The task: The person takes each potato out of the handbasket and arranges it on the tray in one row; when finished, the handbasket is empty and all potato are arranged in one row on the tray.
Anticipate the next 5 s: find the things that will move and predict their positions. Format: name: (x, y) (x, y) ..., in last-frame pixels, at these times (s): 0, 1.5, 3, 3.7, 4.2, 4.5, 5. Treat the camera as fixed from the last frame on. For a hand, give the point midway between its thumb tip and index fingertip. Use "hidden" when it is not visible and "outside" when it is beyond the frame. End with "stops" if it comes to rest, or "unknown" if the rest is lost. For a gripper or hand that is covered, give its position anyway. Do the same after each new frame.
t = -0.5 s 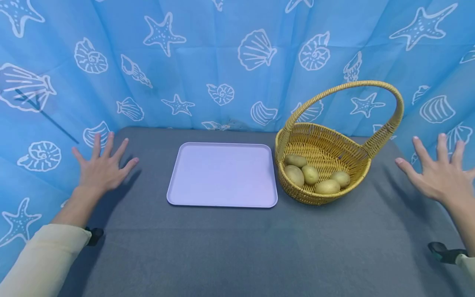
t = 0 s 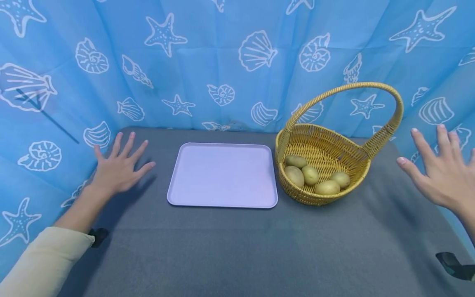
small oval yellow-green potato: (341, 179) (341, 179) (332, 176) (314, 170) (262, 168) (236, 174) (206, 191)
left hand: (154, 153) (182, 179) unknown
right hand: (414, 143) (339, 168) (334, 173) (317, 167) (267, 167) (241, 173) (210, 191)

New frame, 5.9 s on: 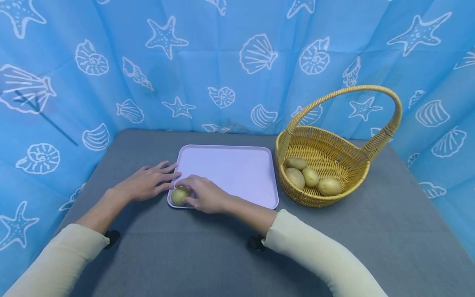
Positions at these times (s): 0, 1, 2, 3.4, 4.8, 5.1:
plump yellow potato: (330, 186) (330, 186) (330, 186) (338, 175) (229, 189) (210, 188)
right hand: (183, 194) (261, 189) (334, 184) (336, 169) (230, 182) (213, 181)

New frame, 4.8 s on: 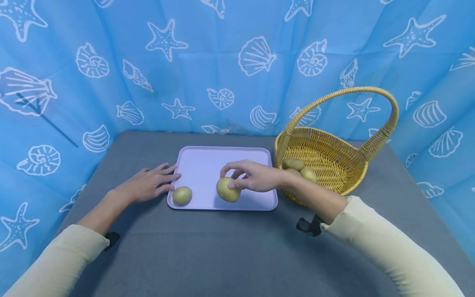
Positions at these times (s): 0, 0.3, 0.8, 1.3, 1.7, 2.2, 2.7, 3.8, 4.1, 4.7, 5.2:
plump yellow potato: (228, 189) (209, 188) (201, 196) stops
small round yellow potato: (309, 175) (309, 175) (309, 175) (309, 175) (309, 175) (309, 175) (309, 175) (309, 178) (310, 178) (310, 172) (289, 181)
right hand: (229, 183) (212, 182) (204, 188) (208, 190) (211, 191) (245, 193) (300, 168) (315, 172) (313, 174) (311, 171) (292, 179)

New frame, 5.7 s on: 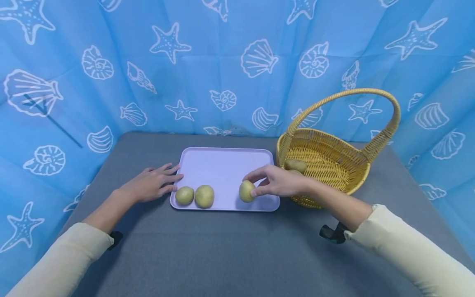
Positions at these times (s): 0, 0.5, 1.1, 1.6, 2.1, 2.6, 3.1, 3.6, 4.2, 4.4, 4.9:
small round yellow potato: (247, 191) (224, 197) stops
elongated brownish potato: (295, 165) (295, 165) (295, 165) (295, 165) (295, 165) (295, 165) (295, 165) (295, 165) (295, 164) (299, 162) (307, 173)
right hand: (250, 189) (230, 196) (230, 197) (264, 191) (313, 164) (317, 150) (304, 158) (301, 162) (301, 162) (305, 161) (312, 171)

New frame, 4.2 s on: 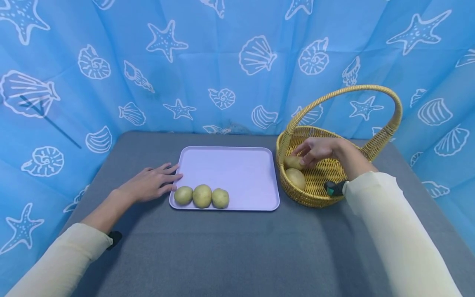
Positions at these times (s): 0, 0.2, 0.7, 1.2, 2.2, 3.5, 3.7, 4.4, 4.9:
elongated brownish potato: (295, 163) (299, 161) (306, 172) (292, 180) (241, 200) stops
right hand: (301, 161) (305, 159) (311, 170) (297, 178) (248, 197) (302, 168) (302, 169) (299, 174) (299, 177)

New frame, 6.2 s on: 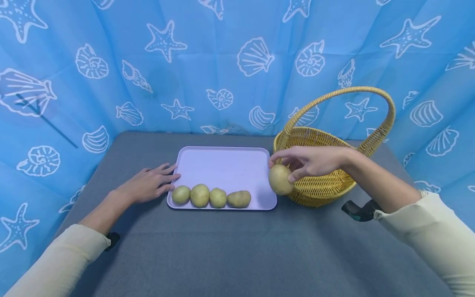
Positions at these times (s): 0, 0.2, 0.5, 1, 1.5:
large tan potato: (281, 179) (272, 185) (263, 192) (262, 197) (262, 196)
right hand: (283, 175) (274, 181) (266, 188) stops

